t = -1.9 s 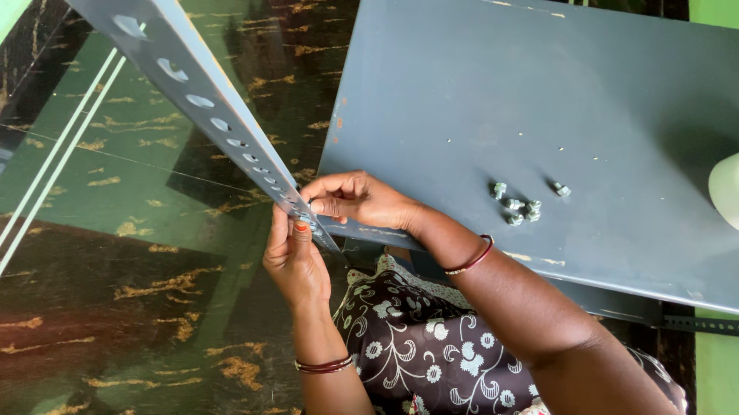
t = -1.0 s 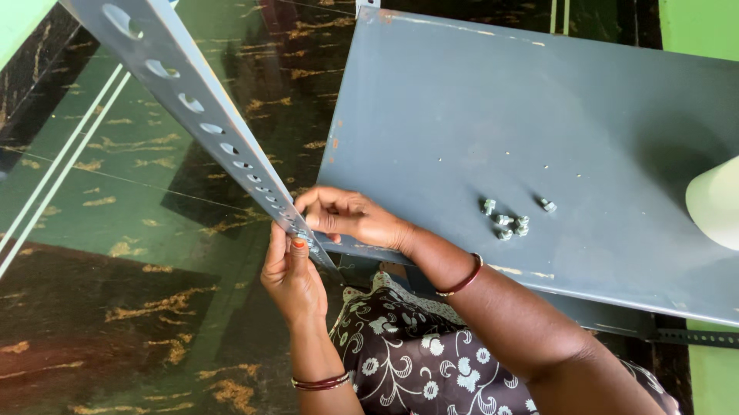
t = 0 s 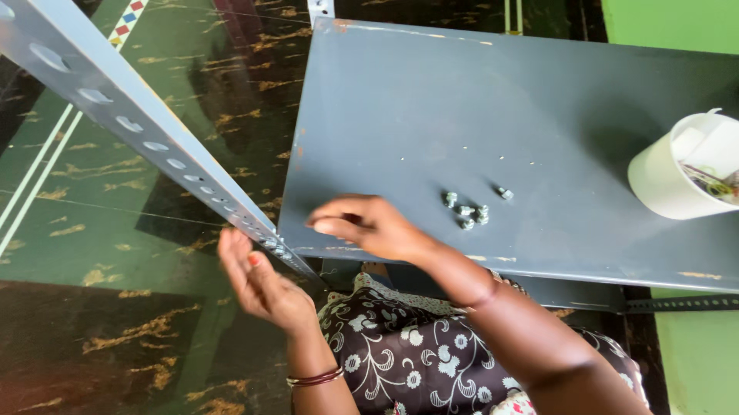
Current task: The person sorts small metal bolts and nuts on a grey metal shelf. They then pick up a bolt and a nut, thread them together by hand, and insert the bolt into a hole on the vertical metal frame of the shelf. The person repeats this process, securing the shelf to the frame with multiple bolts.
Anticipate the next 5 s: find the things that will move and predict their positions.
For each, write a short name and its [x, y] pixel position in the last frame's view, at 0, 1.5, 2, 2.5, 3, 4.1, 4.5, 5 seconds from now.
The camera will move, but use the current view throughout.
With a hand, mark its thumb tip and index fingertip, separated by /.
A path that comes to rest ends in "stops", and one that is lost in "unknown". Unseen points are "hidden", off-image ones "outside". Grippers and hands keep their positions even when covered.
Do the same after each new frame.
small silver hex bolt: [482, 219] [489, 236] [491, 241] [485, 242] [484, 234] stops
small silver hex nut: [483, 220] [491, 235] [493, 241] [487, 242] [485, 235] stops
left hand: [256, 255]/[233, 234] [462, 240]/[471, 223] [465, 242]/[474, 226] [463, 240]/[468, 226] [456, 236]/[461, 221] [453, 236]/[457, 222] stops
right hand: [325, 230]/[316, 221] [476, 238]/[464, 228] [477, 239]/[458, 237] [475, 243]/[460, 237] [472, 238]/[458, 226] [471, 239]/[459, 225] stops

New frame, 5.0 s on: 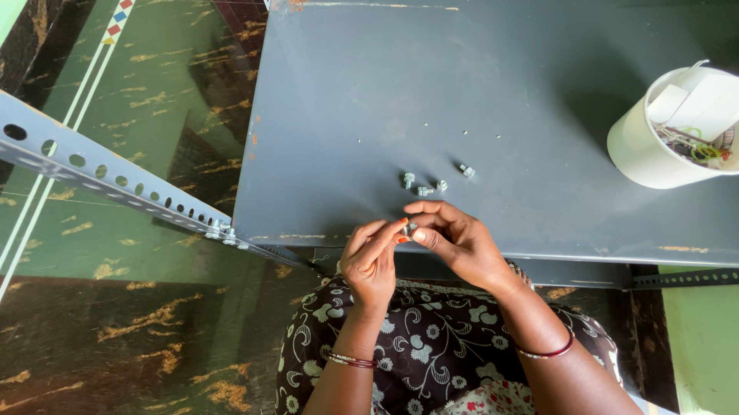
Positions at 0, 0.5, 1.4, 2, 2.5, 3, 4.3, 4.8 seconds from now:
small silver hex bolt: [408, 229] [406, 231] [406, 230] [404, 229] [405, 230] [406, 231] [403, 238] [400, 247]
small silver hex nut: [412, 228] [410, 231] [410, 230] [410, 227] [412, 228] [413, 229] [409, 236] [406, 248]
right hand: [420, 233]/[409, 215] [419, 232]/[407, 217] [419, 231]/[406, 216] [414, 233]/[404, 219] [415, 235]/[406, 220] [415, 237]/[405, 222] [415, 243]/[405, 226] [410, 258]/[401, 239]

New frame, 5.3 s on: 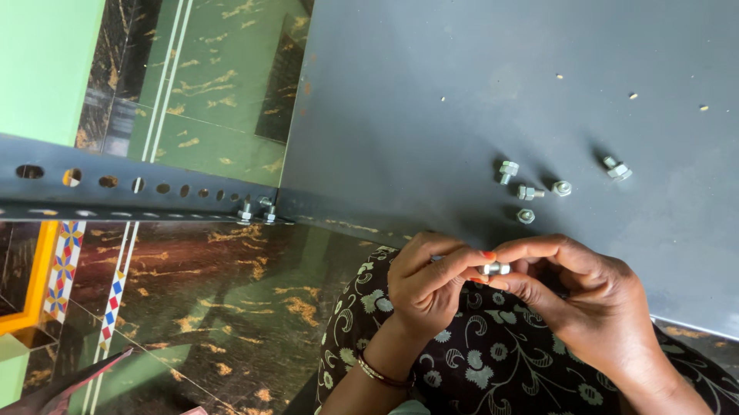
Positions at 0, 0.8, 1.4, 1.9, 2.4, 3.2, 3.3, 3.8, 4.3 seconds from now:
small silver hex bolt: [493, 269] [491, 261] [509, 278] [481, 253] [490, 257] [477, 260] [473, 258] [482, 256] [473, 261]
small silver hex nut: [505, 269] [506, 255] [526, 276] [494, 251] [503, 257] [501, 256] [500, 256] [499, 256] hidden
left hand: [484, 259]/[485, 250] [480, 259]/[481, 248] [483, 272]/[494, 269] [471, 252]/[472, 239] [478, 253]/[480, 242] [471, 255]/[476, 241] [470, 255]/[474, 240] [472, 252]/[472, 237] [463, 255]/[470, 240]
right hand: [507, 281]/[501, 256] [517, 272]/[512, 239] [531, 281]/[534, 263] [501, 274]/[492, 235] [507, 271]/[499, 246] [494, 286]/[490, 281] [493, 287]/[496, 270] [494, 271]/[498, 237] [487, 281]/[486, 268]

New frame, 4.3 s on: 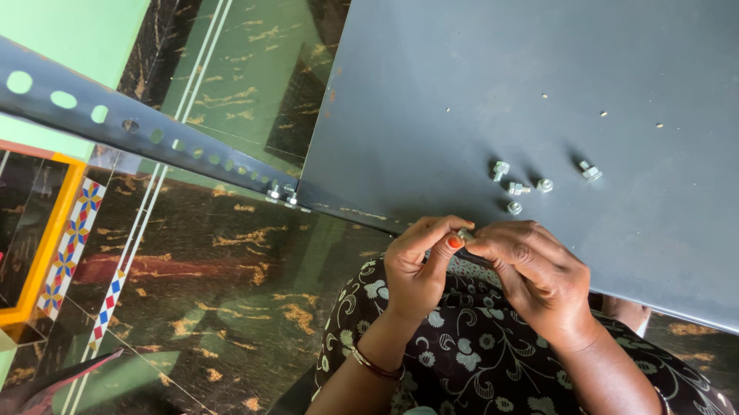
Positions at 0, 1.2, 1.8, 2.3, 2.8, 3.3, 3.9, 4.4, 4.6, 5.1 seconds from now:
small silver hex bolt: [464, 236] hidden [254, 178] [259, 179] [277, 185] hidden hidden hidden hidden hidden
small silver hex nut: hidden [476, 232] hidden hidden hidden [322, 176] hidden hidden hidden hidden
left hand: [456, 233]/[462, 219] [249, 176]/[249, 165] [247, 178]/[244, 169] [253, 182]/[253, 173] [261, 197]/[275, 192] [288, 186]/[296, 177] [295, 187]/[297, 174] [285, 188]/[283, 174] [290, 188]/[289, 176] [295, 185]/[300, 176]
right hand: [476, 254]/[475, 240] [473, 241]/[477, 225] [468, 246]/[468, 229] [467, 249]/[468, 230] [488, 233]/[482, 219] [327, 177]/[326, 165] [308, 183]/[309, 178] [305, 182]/[307, 177] [306, 186]/[306, 182] [295, 183]/[303, 178]

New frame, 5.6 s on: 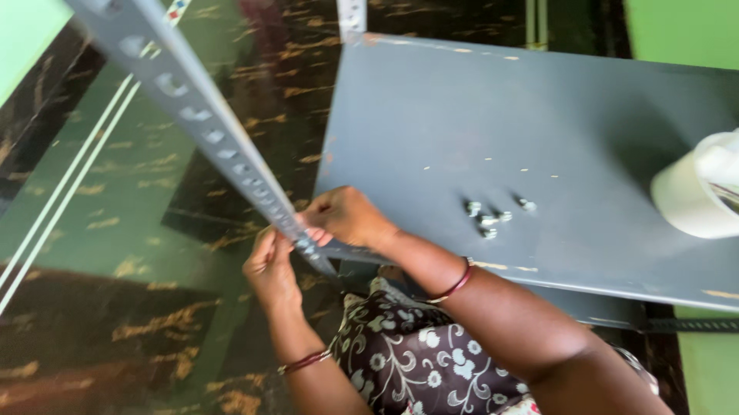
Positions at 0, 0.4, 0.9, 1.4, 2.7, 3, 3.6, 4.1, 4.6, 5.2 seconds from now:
left hand: [285, 230]/[287, 221] [289, 229]/[290, 220] [284, 227]/[287, 215] [279, 228]/[281, 208] [281, 225]/[274, 207] stops
right hand: [302, 219]/[309, 223] [305, 215]/[311, 232] [308, 218]/[309, 228] [307, 217]/[308, 223] [302, 219]/[304, 225] [300, 222]/[304, 226] [306, 221]/[305, 225] [306, 220]/[306, 225] [300, 218]/[304, 228] [300, 221]/[302, 237]

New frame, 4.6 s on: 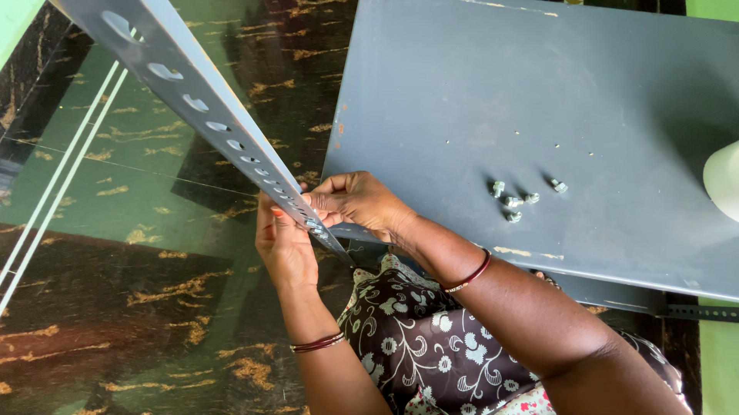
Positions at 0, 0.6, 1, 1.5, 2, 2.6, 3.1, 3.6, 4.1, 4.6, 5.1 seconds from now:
right hand: [308, 196]/[312, 206] [307, 198]/[309, 215] [310, 195]/[309, 212] [313, 198]/[314, 209] [319, 208]/[318, 208] [316, 198]/[311, 205] [320, 199]/[316, 204] [316, 204]/[313, 208] stops

